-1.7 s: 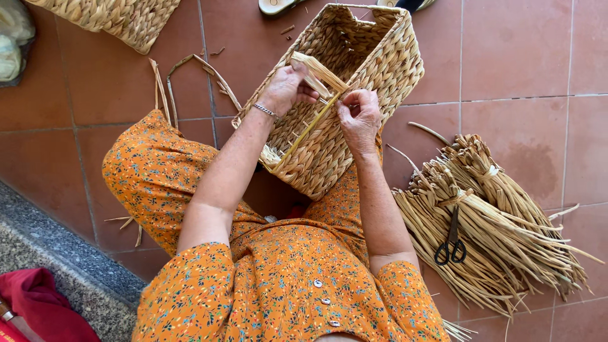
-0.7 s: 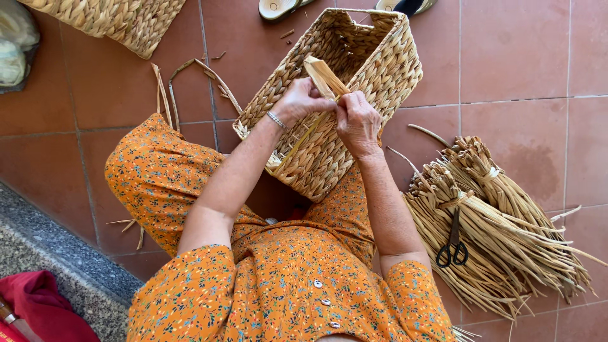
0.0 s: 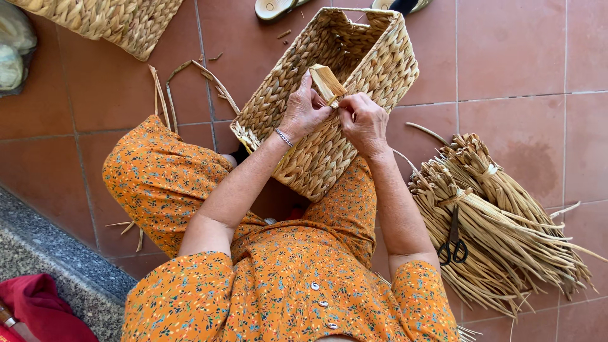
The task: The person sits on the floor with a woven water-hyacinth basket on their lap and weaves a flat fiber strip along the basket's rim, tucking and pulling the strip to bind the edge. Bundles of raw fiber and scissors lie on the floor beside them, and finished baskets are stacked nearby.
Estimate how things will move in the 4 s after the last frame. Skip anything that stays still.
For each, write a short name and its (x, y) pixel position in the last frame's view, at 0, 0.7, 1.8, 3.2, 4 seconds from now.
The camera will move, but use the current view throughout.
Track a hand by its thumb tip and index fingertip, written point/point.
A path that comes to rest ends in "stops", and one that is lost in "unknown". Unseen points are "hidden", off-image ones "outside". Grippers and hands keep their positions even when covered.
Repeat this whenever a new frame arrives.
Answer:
flat fiber strip: (326, 83) (344, 147) (302, 90) (297, 72) (294, 74)
left hand: (330, 108)/(312, 68) (329, 110)/(323, 70) (324, 87)/(324, 89) (327, 103)/(333, 95) (329, 97)/(329, 98)
right hand: (342, 107)/(343, 106) (359, 193)/(361, 191) (339, 104)/(340, 98) (340, 102)/(337, 78) (340, 98)/(335, 88)

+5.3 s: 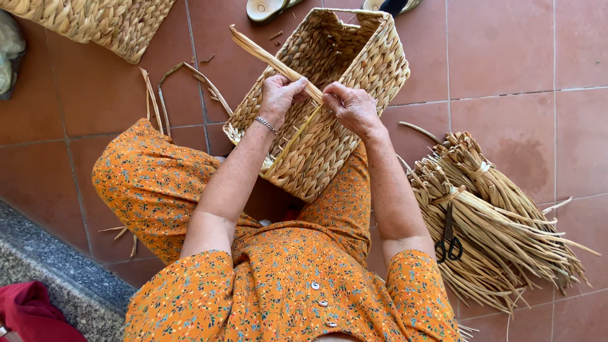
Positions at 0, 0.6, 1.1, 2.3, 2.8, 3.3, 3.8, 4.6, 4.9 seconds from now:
flat fiber strip: (279, 66) (289, 79) (306, 86) (316, 88) (337, 134) (336, 140) (332, 126) (289, 94) (279, 87)
left hand: (305, 78)/(305, 79) (266, 81)/(270, 63) (300, 79)/(307, 84) (316, 104)/(312, 74) (323, 111)/(317, 78) (323, 109)/(322, 91) (322, 112)/(322, 90) (310, 91)/(312, 86) (295, 88)/(287, 79)
right hand: (325, 98)/(327, 95) (326, 104)/(329, 78) (329, 108)/(335, 77) (327, 109)/(333, 110) (352, 172)/(357, 171) (343, 143)/(341, 133) (333, 140)/(341, 153) (329, 101)/(331, 92) (322, 100)/(323, 96)

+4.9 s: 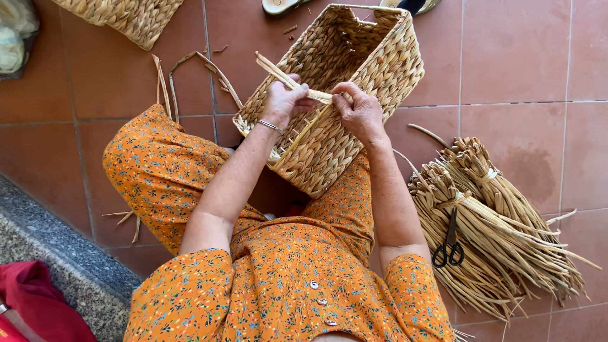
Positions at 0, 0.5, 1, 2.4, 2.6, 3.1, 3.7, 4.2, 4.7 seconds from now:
flat fiber strip: (291, 82) (304, 90) (313, 88) (338, 143) (335, 138) (331, 129) (333, 128) (295, 83) (301, 92)
left hand: (307, 84)/(299, 74) (284, 98)/(284, 72) (305, 84)/(311, 91) (324, 113)/(326, 105) (328, 111)/(325, 107) (328, 111)/(320, 116) (327, 113)/(324, 110) (319, 100)/(320, 110) (293, 86)/(264, 59)
right hand: (333, 97)/(334, 93) (329, 112)/(337, 82) (330, 113)/(338, 83) (351, 174)/(353, 177) (344, 167)/(349, 158) (330, 145)/(333, 156) (334, 146)/(334, 160) (335, 105)/(335, 93) (327, 114)/(330, 92)

